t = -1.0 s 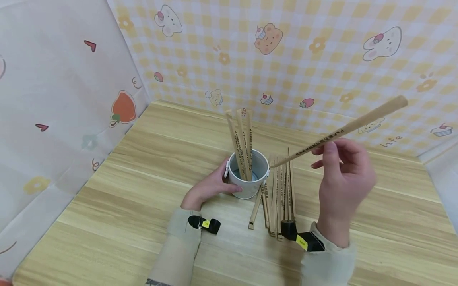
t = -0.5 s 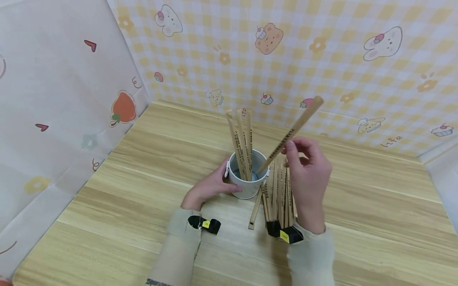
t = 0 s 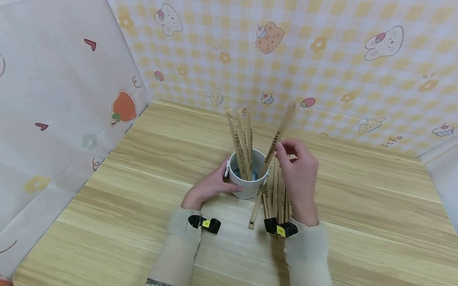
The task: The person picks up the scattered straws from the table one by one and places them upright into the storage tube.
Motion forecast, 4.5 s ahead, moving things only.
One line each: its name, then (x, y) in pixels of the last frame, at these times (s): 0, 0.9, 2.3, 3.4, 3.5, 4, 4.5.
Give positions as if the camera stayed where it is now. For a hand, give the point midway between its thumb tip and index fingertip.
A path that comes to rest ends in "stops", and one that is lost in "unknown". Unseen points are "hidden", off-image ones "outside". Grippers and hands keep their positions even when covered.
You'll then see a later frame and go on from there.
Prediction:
paper-wrapped straw: (276, 141) (264, 147) (256, 144) stops
right hand: (277, 144) (263, 153) (293, 159) (287, 174) (287, 176) (287, 179) (290, 177)

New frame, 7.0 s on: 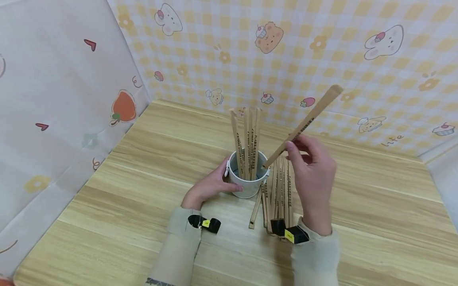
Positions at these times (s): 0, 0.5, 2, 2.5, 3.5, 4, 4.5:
paper-wrapped straw: (302, 127) (278, 134) (257, 144) stops
right hand: (286, 140) (271, 145) (259, 152) (275, 148) (284, 170) (283, 177) (285, 178)

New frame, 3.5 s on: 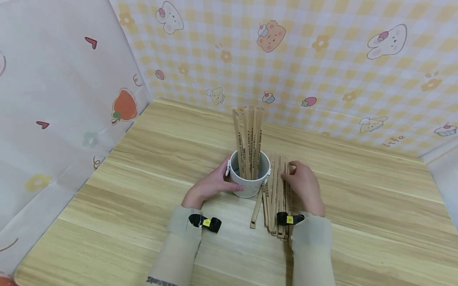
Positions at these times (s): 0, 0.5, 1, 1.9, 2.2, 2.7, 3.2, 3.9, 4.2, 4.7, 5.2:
paper-wrapped straw: (289, 199) (289, 199) (288, 197) (293, 199) (300, 195) (311, 177) (321, 154) (326, 150) (299, 151) (276, 155) (270, 153)
right hand: (285, 170) (284, 177) (286, 178) (289, 180) (297, 165) (315, 147) (340, 140) (348, 146) (317, 140) (285, 140) (274, 141)

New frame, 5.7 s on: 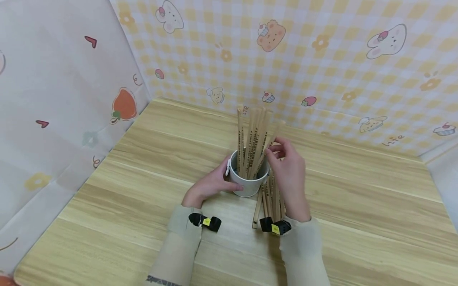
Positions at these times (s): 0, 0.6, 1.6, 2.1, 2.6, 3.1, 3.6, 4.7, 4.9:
paper-wrapped straw: hidden hidden (285, 195) (285, 195) (285, 195) (285, 194) (292, 183) (321, 145) (331, 143)
right hand: (268, 145) (274, 141) (286, 155) (283, 168) (283, 173) (283, 176) (290, 167) (329, 142) (338, 143)

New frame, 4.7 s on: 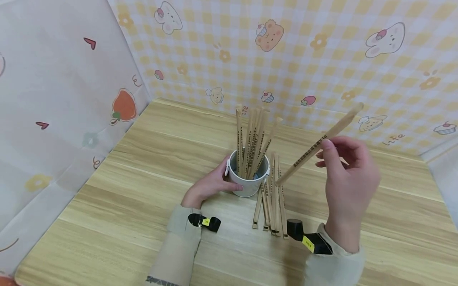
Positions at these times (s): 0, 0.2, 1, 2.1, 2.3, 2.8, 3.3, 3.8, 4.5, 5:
paper-wrapped straw: (319, 145) (329, 142) (310, 141) (267, 150) stops
right hand: (327, 141) (335, 143) (319, 139) (272, 146) (271, 147) (273, 147) (280, 153) (277, 163) (273, 171) (273, 174)

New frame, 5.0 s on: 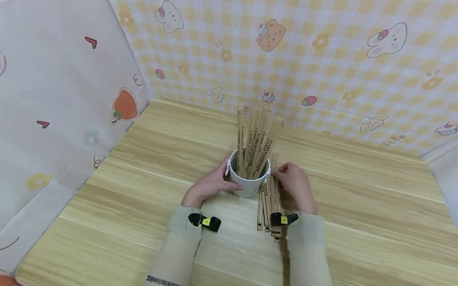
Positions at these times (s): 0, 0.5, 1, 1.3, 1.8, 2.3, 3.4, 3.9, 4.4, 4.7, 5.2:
paper-wrapped straw: (276, 191) (281, 184) (288, 172) (296, 159) (325, 140) (326, 138) (270, 149) stops
right hand: (274, 174) (280, 167) (291, 150) (302, 141) (327, 137) (325, 134) (273, 148) (271, 152) (275, 161) (276, 164) (275, 167)

